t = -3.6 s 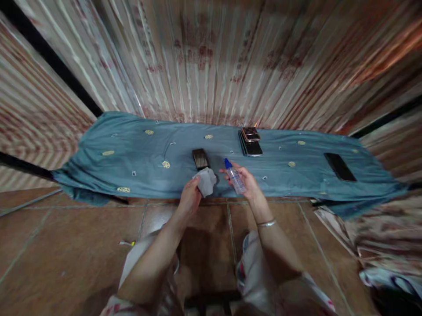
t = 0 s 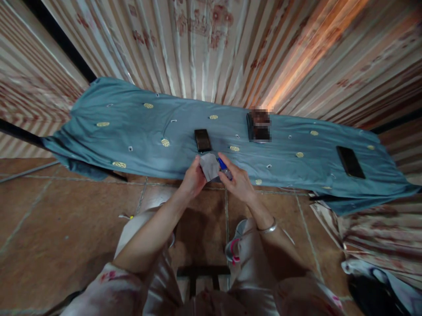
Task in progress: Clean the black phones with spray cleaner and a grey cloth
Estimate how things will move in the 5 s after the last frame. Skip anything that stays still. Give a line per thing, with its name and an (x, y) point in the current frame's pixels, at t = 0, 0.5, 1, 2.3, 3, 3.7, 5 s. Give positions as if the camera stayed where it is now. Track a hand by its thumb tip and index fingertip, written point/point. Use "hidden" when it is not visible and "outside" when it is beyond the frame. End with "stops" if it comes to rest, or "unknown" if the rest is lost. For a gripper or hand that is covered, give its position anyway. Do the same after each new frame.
grey cloth: (210, 166) (212, 168) (215, 168) (222, 147) (217, 145) (217, 155) (200, 179)
clear spray bottle with blue cap: (226, 169) (229, 168) (241, 146) (238, 146) stops
small black phone: (202, 140) (202, 140) (202, 140) (201, 141) (203, 145) (199, 152) (204, 159)
left hand: (200, 154)/(213, 155) (200, 154)/(217, 157) (205, 159)/(216, 158) (191, 139)/(191, 137) (196, 140)/(196, 138) (193, 146)/(195, 140) (198, 161)/(211, 157)
right hand: (219, 173)/(216, 154) (222, 170)/(220, 153) (236, 151)/(241, 136) (228, 143)/(224, 140) (220, 143)/(217, 140) (224, 149)/(218, 148) (193, 210)/(198, 171)

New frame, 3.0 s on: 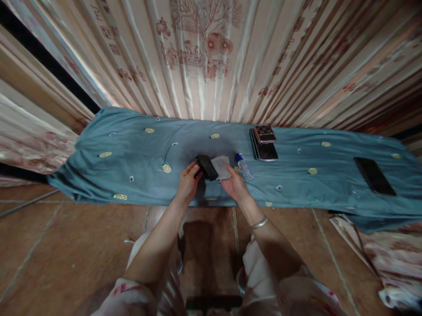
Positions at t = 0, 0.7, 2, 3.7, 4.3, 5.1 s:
grey cloth: (222, 167) (222, 179) (205, 217) (220, 209) (230, 199) (227, 200)
small black phone: (206, 168) (203, 176) (209, 188) hidden hidden (215, 200)
left hand: (199, 165)/(198, 163) (196, 173)/(198, 165) (201, 192)/(215, 186) unknown
right hand: (225, 164)/(220, 161) (228, 173)/(222, 171) (199, 254)/(202, 207) (217, 229)/(213, 199) (237, 211)/(229, 185) (223, 215)/(234, 185)

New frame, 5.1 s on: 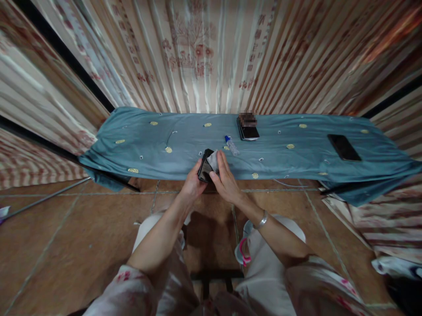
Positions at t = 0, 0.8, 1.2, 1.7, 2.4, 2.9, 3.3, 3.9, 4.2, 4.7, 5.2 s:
grey cloth: (213, 162) (200, 176) (202, 179) (205, 177) (207, 174) (218, 165) (207, 170) (207, 173) (215, 166) (204, 169) (201, 172)
small black phone: (206, 166) (198, 160) (200, 163) (203, 164) (204, 165) (214, 175) (208, 171) (205, 165) (209, 171) (207, 167) (201, 162)
left hand: (202, 159)/(211, 157) (189, 155)/(201, 155) (195, 159)/(202, 157) (199, 160)/(202, 159) (199, 159)/(206, 158) (210, 165)/(217, 162) (205, 163)/(209, 163) (200, 160)/(207, 159) (206, 164)/(213, 161) (206, 162)/(208, 165) (196, 159)/(204, 159)
right hand: (210, 172)/(218, 150) (200, 192)/(204, 168) (210, 180)/(203, 169) (210, 177)/(206, 170) (212, 174)/(208, 167) (221, 162)/(215, 157) (213, 174)/(205, 161) (212, 176)/(203, 167) (219, 170)/(213, 159) (211, 179)/(200, 167) (208, 183)/(198, 170)

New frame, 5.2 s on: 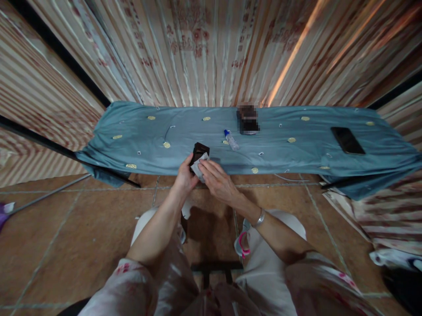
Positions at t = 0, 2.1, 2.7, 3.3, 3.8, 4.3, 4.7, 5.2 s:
grey cloth: (199, 167) (211, 157) (215, 159) (202, 163) (202, 161) (200, 154) (191, 163) (194, 161)
small black phone: (199, 157) hidden (206, 165) (198, 157) (198, 157) (199, 165) (196, 156) (198, 158)
right hand: (206, 178)/(196, 165) (217, 165)/(209, 153) (217, 163)/(213, 150) (205, 172)/(203, 158) (205, 167)/(202, 155) (204, 163)/(199, 148) (197, 173)/(187, 161) (200, 168)/(193, 156)

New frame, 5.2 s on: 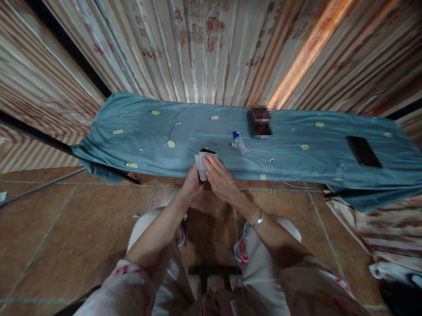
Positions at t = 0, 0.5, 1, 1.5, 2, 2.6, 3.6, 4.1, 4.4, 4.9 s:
grey cloth: (201, 165) (212, 161) (215, 162) (209, 159) (212, 160) (217, 162) (207, 171) (210, 175) (212, 177) (225, 162)
small black phone: (206, 161) (210, 174) (208, 170) (208, 171) (209, 173) (209, 167) (203, 161) (204, 164) (201, 161) (201, 160)
left hand: (203, 159)/(206, 159) (212, 161)/(214, 166) (199, 152)/(213, 158) unknown
right hand: (208, 173)/(200, 159) (218, 163)/(211, 152) (219, 164)/(213, 151) (204, 179)/(195, 170) (217, 168)/(208, 157) (217, 163)/(215, 151) (209, 169)/(204, 165) unknown

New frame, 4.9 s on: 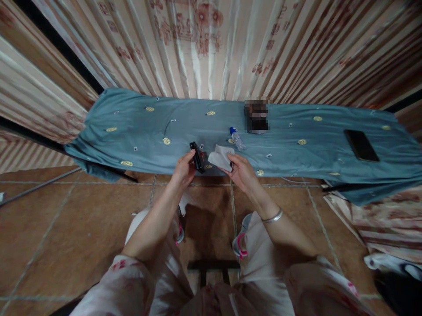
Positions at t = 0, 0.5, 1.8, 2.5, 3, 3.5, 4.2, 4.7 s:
grey cloth: (221, 158) (215, 167) (227, 153) (207, 152) (209, 162) (208, 162) (212, 160) (217, 155)
small black phone: (196, 157) (206, 162) (217, 163) (207, 157) (208, 156) (210, 159) (211, 165) (217, 170)
left hand: (196, 147)/(199, 152) (210, 156)/(208, 151) (209, 160)/(224, 165) (203, 155)/(209, 154) (204, 156)/(212, 157) (205, 156)/(212, 157) (209, 156)/(217, 160) (214, 161)/(220, 171)
right hand: (225, 154)/(222, 154) (213, 160)/(207, 158) (228, 149)/(227, 149) (209, 172)/(202, 154) (218, 168)/(206, 156) (214, 170)/(204, 159) (218, 167)/(208, 155) (223, 162)/(214, 148)

